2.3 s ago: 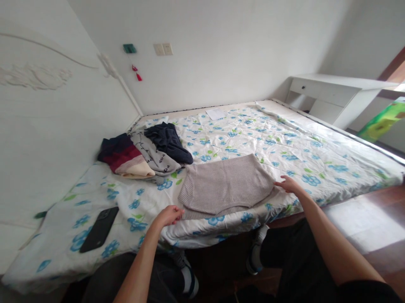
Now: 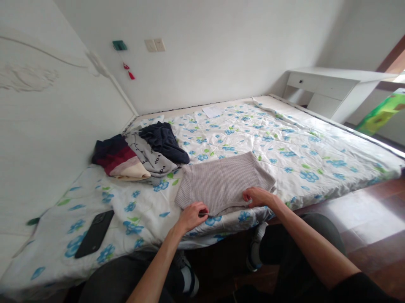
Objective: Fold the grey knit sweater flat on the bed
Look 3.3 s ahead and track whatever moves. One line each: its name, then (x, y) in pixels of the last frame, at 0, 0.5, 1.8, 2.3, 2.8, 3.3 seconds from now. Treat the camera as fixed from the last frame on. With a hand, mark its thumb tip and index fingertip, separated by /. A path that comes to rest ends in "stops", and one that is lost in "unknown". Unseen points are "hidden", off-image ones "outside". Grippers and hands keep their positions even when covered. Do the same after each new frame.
grey knit sweater: (225, 183) (225, 181) (224, 186) (224, 187) (227, 189) (223, 192)
left hand: (206, 216)/(208, 215) (211, 215)/(213, 216) (205, 183)/(204, 174) (198, 184)/(194, 172) stops
right hand: (252, 206)/(246, 202) (253, 203)/(250, 202) (243, 206)/(248, 208) (234, 194)/(236, 197) (198, 175)/(198, 168) (237, 165)/(238, 159)

